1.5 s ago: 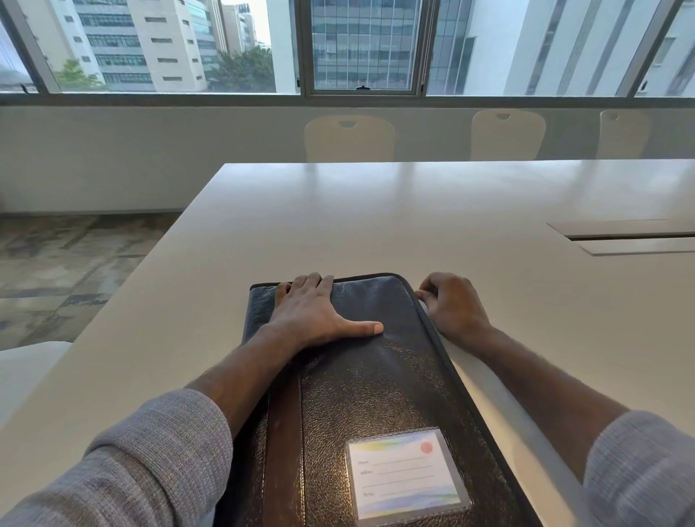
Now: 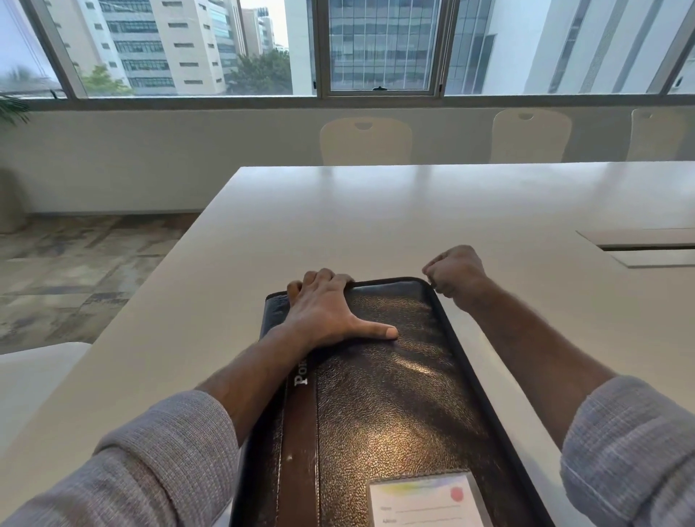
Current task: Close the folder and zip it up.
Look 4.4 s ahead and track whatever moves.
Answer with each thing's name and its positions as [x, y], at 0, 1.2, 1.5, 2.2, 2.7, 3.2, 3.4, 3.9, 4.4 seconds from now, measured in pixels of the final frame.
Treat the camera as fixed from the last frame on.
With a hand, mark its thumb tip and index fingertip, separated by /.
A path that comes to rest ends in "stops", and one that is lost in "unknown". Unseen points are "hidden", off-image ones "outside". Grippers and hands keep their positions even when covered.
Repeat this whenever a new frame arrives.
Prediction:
left hand: [396, 331]/[355, 280] [348, 302]/[357, 301] [351, 290]/[358, 292] [354, 279]/[341, 287] [320, 280]/[309, 287] [284, 285]/[275, 295] [281, 286]/[269, 296] [277, 287]/[265, 296] [277, 282]/[269, 297]
right hand: [434, 278]/[430, 279] [360, 277]/[352, 276] [365, 279]/[352, 275] [376, 286]/[375, 298] [388, 285]/[380, 293] stops

